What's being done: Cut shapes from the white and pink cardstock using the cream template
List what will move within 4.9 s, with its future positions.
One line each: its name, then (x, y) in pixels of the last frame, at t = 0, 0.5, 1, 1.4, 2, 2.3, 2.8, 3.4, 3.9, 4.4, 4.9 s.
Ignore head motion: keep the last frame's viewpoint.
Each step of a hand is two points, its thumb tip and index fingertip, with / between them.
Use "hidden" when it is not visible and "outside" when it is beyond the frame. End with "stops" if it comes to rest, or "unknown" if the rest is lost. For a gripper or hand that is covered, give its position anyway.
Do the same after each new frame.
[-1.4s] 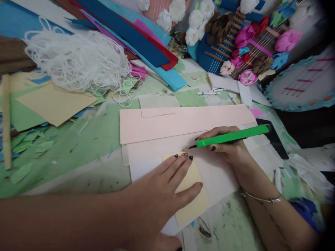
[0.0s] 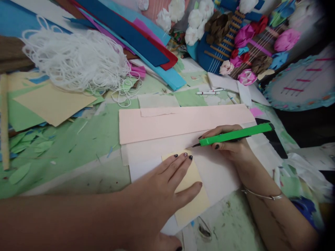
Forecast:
green utility knife: (234, 135) (236, 135) (236, 134) (236, 134) (237, 126) (237, 124) (239, 121) (240, 122) (241, 122) (251, 129) (231, 143)
small cream template card: (186, 188) (186, 188) (186, 188) (186, 188) (186, 204) (196, 192) (159, 101) stops
left hand: (180, 248)/(201, 185) (180, 249)/(201, 186) (179, 248)/(201, 185) (179, 245)/(200, 185) (189, 247)/(194, 201) (186, 234)/(194, 209) (178, 155)/(181, 140) (192, 210)/(201, 206) (190, 210)/(203, 205) (192, 215)/(205, 206) (187, 211)/(203, 208)
right hand: (213, 146)/(208, 138) (215, 146)/(210, 137) (215, 145)/(211, 137) (216, 145)/(211, 136) (226, 128)/(218, 124) (234, 120)/(224, 119) (238, 112)/(230, 112) (241, 110)/(229, 113) (239, 111)/(229, 114) (246, 118)/(240, 121) (229, 134)/(219, 134)

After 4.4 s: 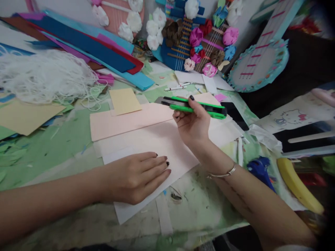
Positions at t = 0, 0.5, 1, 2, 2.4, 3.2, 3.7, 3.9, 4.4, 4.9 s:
green utility knife: (194, 107) (183, 121) (182, 123) (182, 123) (196, 119) (234, 114) (246, 114) (239, 119) (148, 194) (148, 196)
thin pale pink paper sheet: (165, 142) (165, 142) (165, 142) (165, 142) (169, 144) (175, 137) (176, 134) (175, 129) (179, 113) (179, 111)
left hand: (156, 182)/(169, 175) (153, 180)/(169, 177) (153, 182)/(169, 178) (152, 181)/(169, 178) (149, 169)/(162, 164) (143, 151)/(162, 149) (146, 136)/(153, 136) (146, 131)/(149, 126) (139, 114)/(142, 111) (137, 117)/(143, 109)
right hand: (188, 99)/(184, 103) (180, 114)/(172, 116) (178, 116)/(170, 118) (178, 117)/(169, 119) (194, 110)/(184, 110) (223, 97)/(218, 87) (236, 96)/(231, 84) (226, 101)/(230, 83) (139, 182)/(124, 191) (144, 180)/(128, 192)

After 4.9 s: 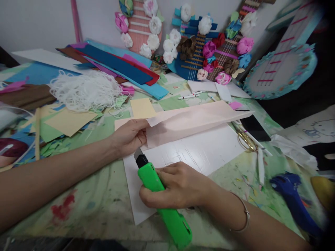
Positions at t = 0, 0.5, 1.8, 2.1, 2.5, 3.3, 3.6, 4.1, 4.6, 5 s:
green utility knife: (162, 200) (161, 203) (163, 176) (164, 172) (163, 173) (172, 157) stops
thin pale pink paper sheet: (193, 119) (194, 124) (193, 121) (187, 121) stops
left hand: (154, 124)/(160, 117) (160, 122)/(165, 121) (162, 121)/(161, 126) (155, 114)/(157, 114) (155, 114)/(158, 113) (158, 114)/(159, 116) (157, 114)/(159, 115) (158, 114)/(161, 115) stops
right hand: (159, 184)/(145, 193) (156, 188)/(144, 197) (163, 163)/(162, 161) (166, 160)/(163, 156) (166, 161)/(162, 158) (178, 153)/(173, 154) (180, 154)/(172, 153) (180, 154)/(171, 152) (181, 156)/(170, 152) (180, 155)/(166, 150)

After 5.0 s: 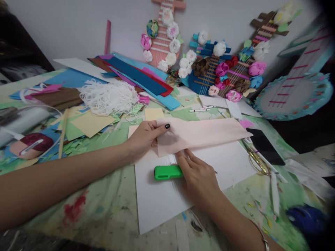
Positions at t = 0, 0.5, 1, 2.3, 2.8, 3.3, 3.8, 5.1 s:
green utility knife: (181, 172) (179, 175) (217, 195) (222, 183) (211, 180) (206, 180) (209, 183) (218, 161)
thin pale pink paper sheet: (199, 133) (198, 134) (194, 137) (193, 163) (188, 159) (188, 152) (190, 152) (193, 148)
left hand: (172, 126)/(176, 128) (173, 126)/(176, 128) (176, 129)/(175, 134) (166, 141)/(170, 135) (161, 129)/(149, 119) (150, 120)/(146, 115) (156, 128)/(155, 114) (181, 162)/(181, 167)
right hand: (190, 170)/(176, 162) (182, 167)/(174, 166) (207, 170)/(198, 162) (233, 181)/(210, 171) (223, 177)/(209, 172) (218, 177)/(206, 175) (222, 182)/(205, 175) (205, 170)/(199, 163)

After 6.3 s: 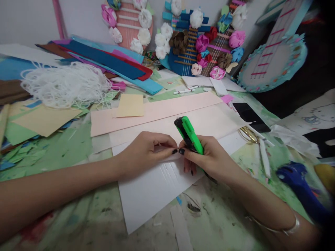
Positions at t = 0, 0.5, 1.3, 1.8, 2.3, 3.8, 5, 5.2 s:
green utility knife: (192, 142) (192, 141) (224, 140) (206, 180) (206, 180) (205, 170) (198, 166) (199, 166)
thin pale pink paper sheet: (173, 130) (172, 129) (178, 137) (178, 136) (177, 138) (175, 137) stops
left hand: (177, 150)/(177, 155) (173, 151)/(176, 154) (170, 174)/(176, 171) (157, 178)/(175, 172) (154, 174)/(175, 172) (154, 180)/(170, 169) (148, 189)/(164, 159) (146, 187)/(165, 160)
right hand: (180, 155)/(179, 153) (180, 152)/(180, 151) (204, 151)/(194, 147) (221, 174)/(180, 162) (214, 175)/(180, 164) (215, 169)/(178, 155) (207, 164)/(175, 147) (208, 163)/(176, 148)

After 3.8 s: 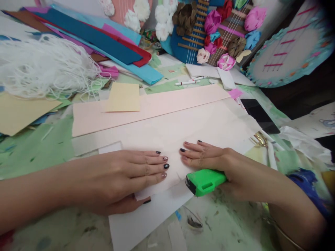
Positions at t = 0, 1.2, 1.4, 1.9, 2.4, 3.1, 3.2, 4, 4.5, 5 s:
green utility knife: (209, 181) (201, 174) (202, 174) (198, 169) (194, 163) (197, 162) (197, 162) (188, 156) (189, 158) (183, 152)
thin pale pink paper sheet: (175, 139) (173, 138) (173, 138) (172, 135) (170, 134) (170, 135) (171, 134) (168, 130) stops
left hand: (148, 193)/(168, 179) (141, 204)/(162, 167) (139, 202)/(163, 168) (142, 196)/(164, 158) (140, 186)/(160, 160) (135, 186)/(162, 161) (135, 185)/(162, 161) (139, 179)/(160, 152) (138, 177)/(158, 151) (139, 175)/(158, 150)
right hand: (220, 178)/(179, 161) (211, 170)/(176, 151) (212, 170)/(176, 152) (210, 165)/(177, 142) (211, 162)/(172, 145) (212, 161)/(172, 145) (213, 161)/(172, 145) (198, 150)/(163, 139) (203, 151)/(165, 139) (193, 145)/(163, 133)

